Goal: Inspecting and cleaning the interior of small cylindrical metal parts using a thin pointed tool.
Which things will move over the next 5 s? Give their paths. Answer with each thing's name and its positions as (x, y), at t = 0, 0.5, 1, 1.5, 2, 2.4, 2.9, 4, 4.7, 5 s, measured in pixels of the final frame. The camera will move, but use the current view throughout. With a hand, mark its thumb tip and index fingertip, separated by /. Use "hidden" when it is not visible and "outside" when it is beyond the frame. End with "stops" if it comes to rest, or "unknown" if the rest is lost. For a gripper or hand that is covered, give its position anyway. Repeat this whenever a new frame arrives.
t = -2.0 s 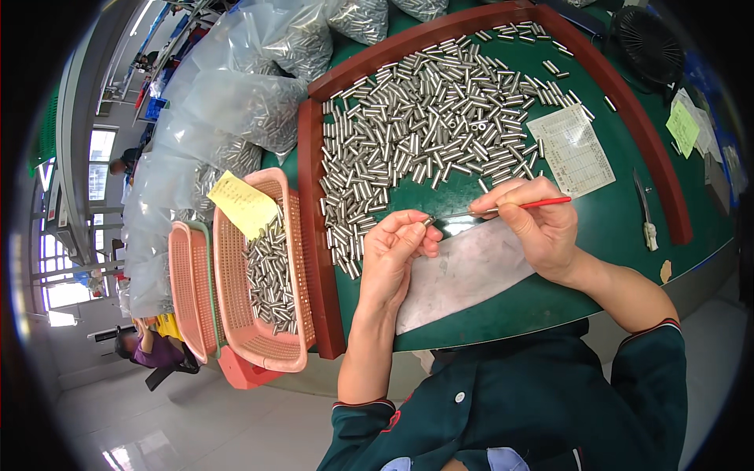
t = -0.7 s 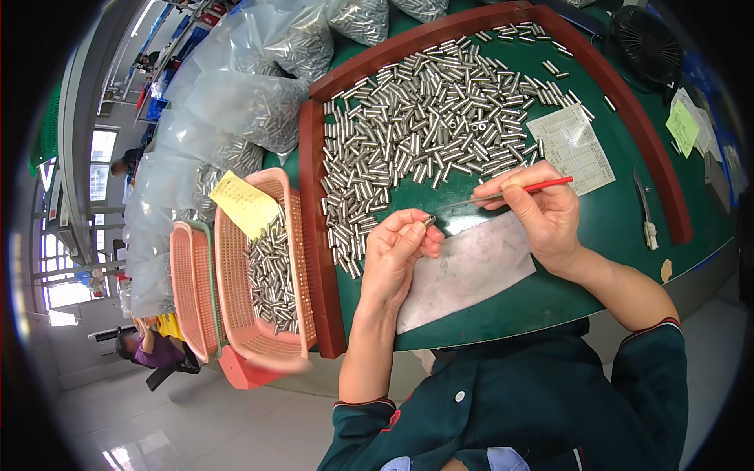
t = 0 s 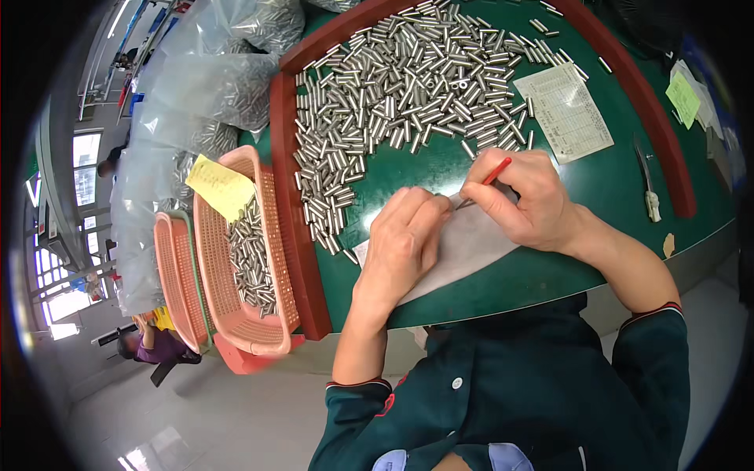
thin pointed tool with red handle: (484, 183) (486, 181) (489, 182) (510, 188) (495, 204) (487, 204) (484, 234) (507, 182) (500, 195) (495, 195)
small hollow metal cylinder: (454, 201) (420, 202) (405, 183) (407, 182) (413, 185) (423, 184) (408, 180) (405, 180) (408, 177) (420, 184)
left hand: (438, 214)/(440, 209) (405, 209)/(405, 201) (394, 189)/(404, 173) (404, 191)/(402, 172) (412, 194)/(409, 176) (417, 196)/(415, 182) (401, 190)/(401, 179) (387, 182)/(396, 174) (396, 180)/(396, 175) (408, 185)/(408, 179)
right hand: (467, 188)/(480, 188) (466, 188)/(480, 188) (471, 185)/(486, 190) (482, 190)/(493, 186) (469, 210)/(478, 203) (464, 207)/(467, 200) (474, 236)/(467, 223) (491, 176)/(490, 176) (475, 196)/(477, 193) (473, 194)/(473, 187)

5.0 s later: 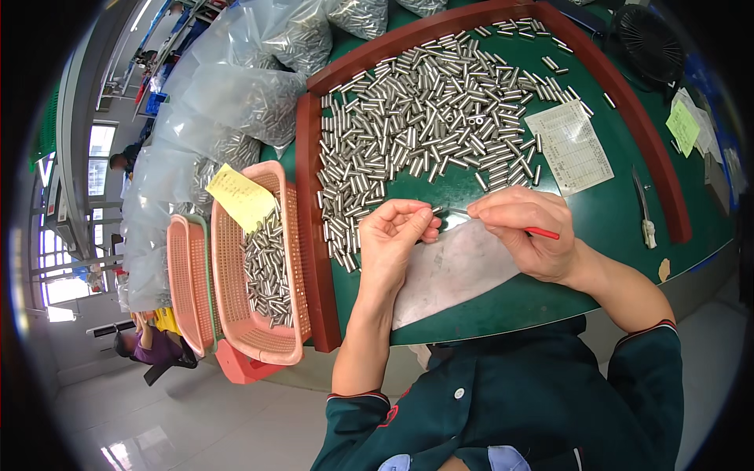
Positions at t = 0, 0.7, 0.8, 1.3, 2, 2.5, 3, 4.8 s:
thin pointed tool with red handle: (503, 224) (489, 257) (497, 262) (504, 240) (486, 282) (510, 245) (516, 225) (517, 207)
small hollow metal cylinder: (435, 211) (440, 209) (431, 206) (437, 210) (419, 205) (430, 208) (433, 211) (375, 360)
left hand: (423, 211)/(424, 206) (432, 215)/(428, 213) (425, 213)/(422, 211) (427, 212)/(426, 209) (414, 210)/(412, 209) (419, 212)/(419, 202) (432, 220)/(427, 206) (362, 366)/(370, 360)
right hand: (484, 222)/(484, 216) (476, 257)/(474, 250) (475, 267)/(482, 252) (474, 250)/(486, 233) (469, 280)/(483, 276) (476, 249)/(490, 235) (484, 233)/(500, 221) (511, 205)/(511, 200)

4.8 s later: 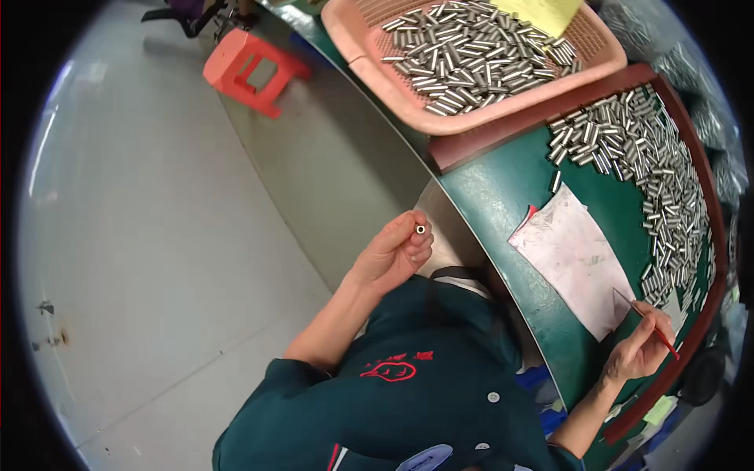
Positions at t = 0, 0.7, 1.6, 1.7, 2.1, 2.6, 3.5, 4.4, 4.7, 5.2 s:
small hollow metal cylinder: (419, 230) (433, 239) (468, 263) (532, 268) (580, 280) (551, 276) (403, 246) (419, 244) (424, 248) (532, 265)
left hand: (399, 217)/(415, 223) (418, 227)/(429, 233) (461, 267)/(464, 247) (521, 273)/(531, 252) (574, 284)/(566, 277) (547, 273)/(556, 271) (391, 235)/(399, 255) (406, 235)/(417, 247) (405, 239)/(419, 244) (535, 248)/(557, 252)
right hand: (647, 316)/(649, 314) (657, 315)/(652, 314) (635, 311)/(642, 314) (633, 308)/(638, 313) (636, 298)/(639, 311) (632, 296)/(637, 311) (645, 304)/(647, 305) (649, 307)/(650, 304) (647, 304)/(648, 304) (637, 293)/(638, 302)

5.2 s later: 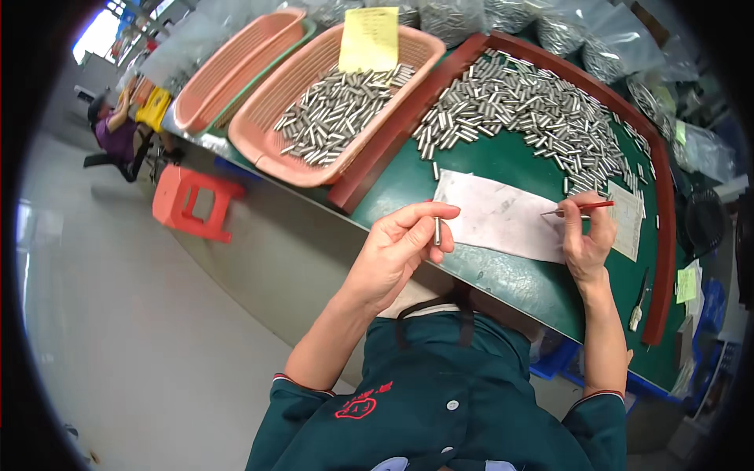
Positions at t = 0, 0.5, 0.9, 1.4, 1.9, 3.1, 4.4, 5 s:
thin pointed tool with red handle: (577, 208) (571, 212) (569, 213) (571, 212) (591, 221) (607, 222) (601, 212) (598, 215)
small hollow metal cylinder: (437, 231) (453, 213) hidden hidden hidden hidden hidden hidden
small hollow metal cylinder: hidden hidden hidden hidden hidden (450, 139) (545, 187) (545, 180)
left hand: (428, 216)/(453, 211) (447, 200)/(466, 191) (276, 98)/(269, 66) (407, 157)/(402, 146) (418, 184)/(421, 176) (446, 144)/(451, 135) (543, 183)/(541, 181) (540, 180)/(536, 164)
right hand: (562, 201)/(567, 206) (553, 204)/(564, 212) (551, 205)/(564, 214) (553, 204)/(566, 212) (574, 211)/(586, 208) (581, 207)/(599, 206) (581, 198)/(593, 195) (582, 203)/(591, 196)

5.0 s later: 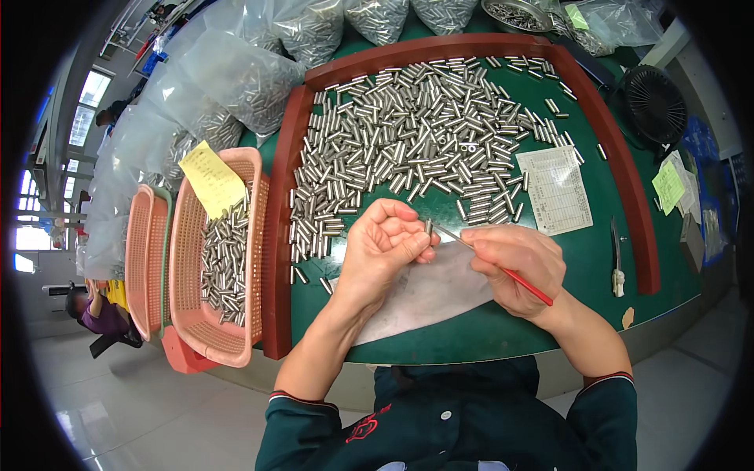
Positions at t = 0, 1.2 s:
right hand: (467, 260)/(475, 245) (484, 258)/(487, 242)

